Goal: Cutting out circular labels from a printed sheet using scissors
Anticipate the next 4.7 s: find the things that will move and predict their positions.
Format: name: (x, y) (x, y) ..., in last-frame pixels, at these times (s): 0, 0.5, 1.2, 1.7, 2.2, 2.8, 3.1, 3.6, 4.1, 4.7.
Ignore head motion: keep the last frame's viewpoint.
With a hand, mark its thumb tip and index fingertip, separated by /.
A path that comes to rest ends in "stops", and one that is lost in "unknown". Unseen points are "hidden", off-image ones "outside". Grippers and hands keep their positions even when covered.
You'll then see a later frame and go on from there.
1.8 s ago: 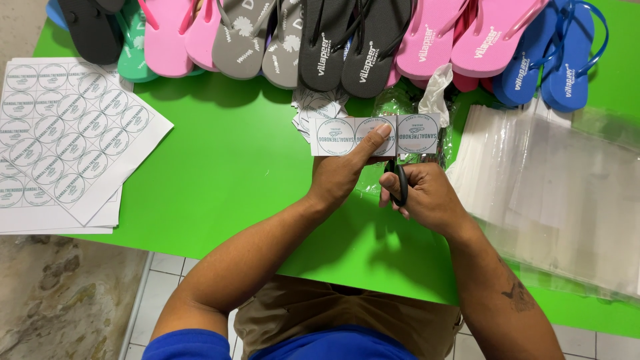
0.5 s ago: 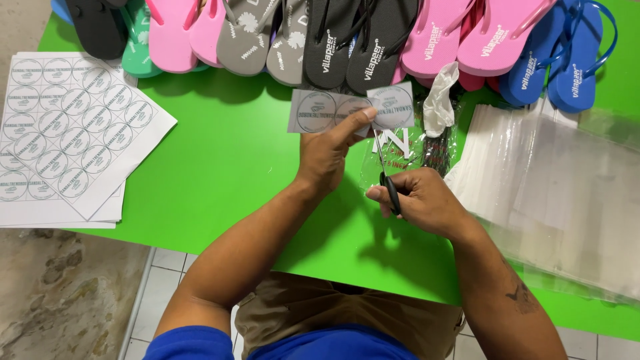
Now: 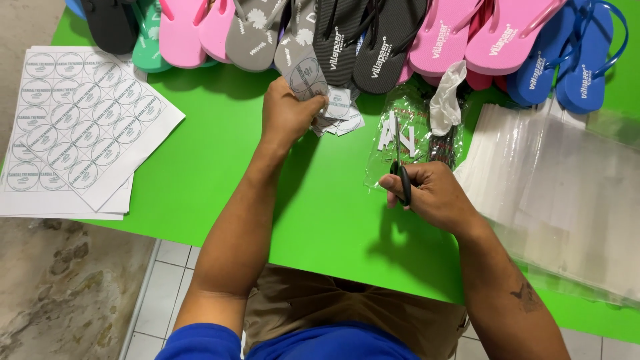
black-handled scissors: (399, 166) (405, 163) (480, 140) (503, 141) (475, 130) (409, 163) stops
strip of printed round labels: (303, 72) (299, 78) (396, 120) (414, 131) (400, 101) (406, 110) stops
left hand: (321, 99)/(317, 96) (313, 92)/(297, 91) (409, 136)/(404, 137) (408, 132)/(400, 134) (391, 108)/(388, 109) (399, 115)/(395, 114) stops
right hand: (380, 177)/(388, 202) (385, 172)/(391, 197) (424, 137)/(448, 129) (451, 125)/(486, 119) (484, 130)/(429, 141) (397, 167)/(390, 191) (398, 166)/(393, 194) stops

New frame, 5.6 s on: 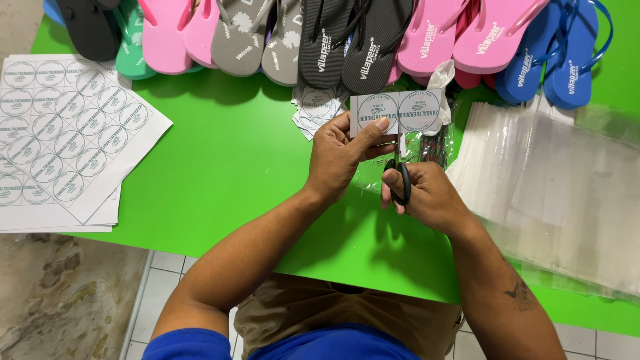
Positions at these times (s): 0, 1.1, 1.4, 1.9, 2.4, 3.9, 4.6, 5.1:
strip of printed round labels: (395, 113) (385, 117) (387, 121) (388, 121) (387, 122) (391, 126) (389, 127) (387, 131)

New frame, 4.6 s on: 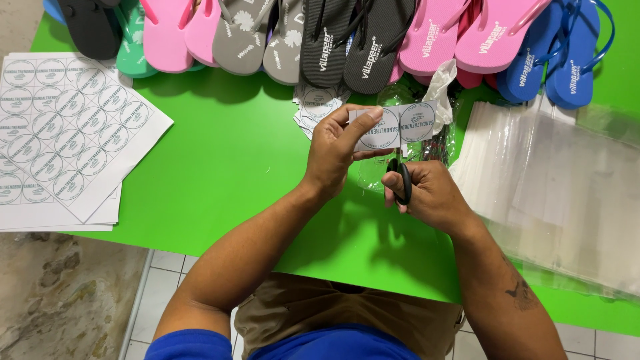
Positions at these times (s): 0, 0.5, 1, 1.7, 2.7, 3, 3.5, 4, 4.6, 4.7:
black-handled scissors: (399, 163) (397, 166) (397, 166) (398, 165) (398, 163) (395, 163) (394, 165) (385, 171) (395, 168) (396, 166)
strip of printed round labels: (391, 126) (389, 130) (389, 132) (390, 132) (388, 134) (386, 135) (387, 135) (337, 116) (295, 100) (288, 92)
square paper label piece: hidden hidden hidden hidden hidden (414, 132) (416, 135) (372, 96) (323, 101) (323, 101)
left hand: (381, 111)/(380, 114) (388, 117)/(379, 121) (386, 121)/(377, 125) (387, 119)/(378, 124) (387, 122)/(379, 123) (388, 124)/(379, 124) (388, 125)/(378, 123) (360, 97)/(344, 86) (308, 101)/(297, 83) (301, 86)/(292, 75)
right hand: (382, 173)/(389, 201) (381, 175)/(388, 204) (382, 175)/(387, 202) (381, 175)/(388, 202) (382, 171)/(388, 200) (379, 172)/(386, 200) (377, 172)/(387, 202) (366, 185)/(383, 208) (374, 179)/(385, 203) (376, 180)/(387, 202)

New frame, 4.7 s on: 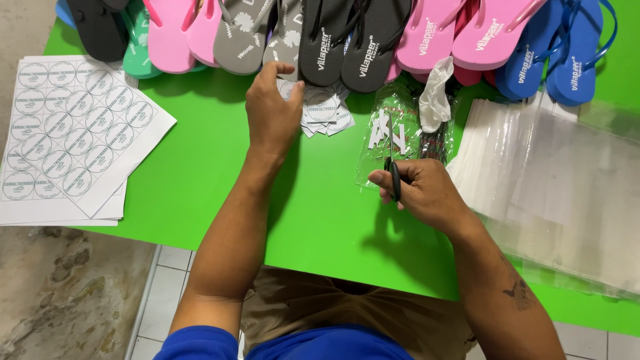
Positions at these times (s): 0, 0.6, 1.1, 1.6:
black-handled scissors: (392, 162) (432, 144) (456, 140) (438, 131)
strip of printed round labels: (286, 90) (389, 135) (392, 116) (379, 108)
left hand: (299, 83)/(290, 73) (394, 125)/(391, 103) (386, 124)/(379, 116) (378, 112)/(372, 117)
right hand: (372, 175)/(384, 197) (395, 148)/(426, 133) (418, 132)/(454, 118) (416, 136)/(405, 141)

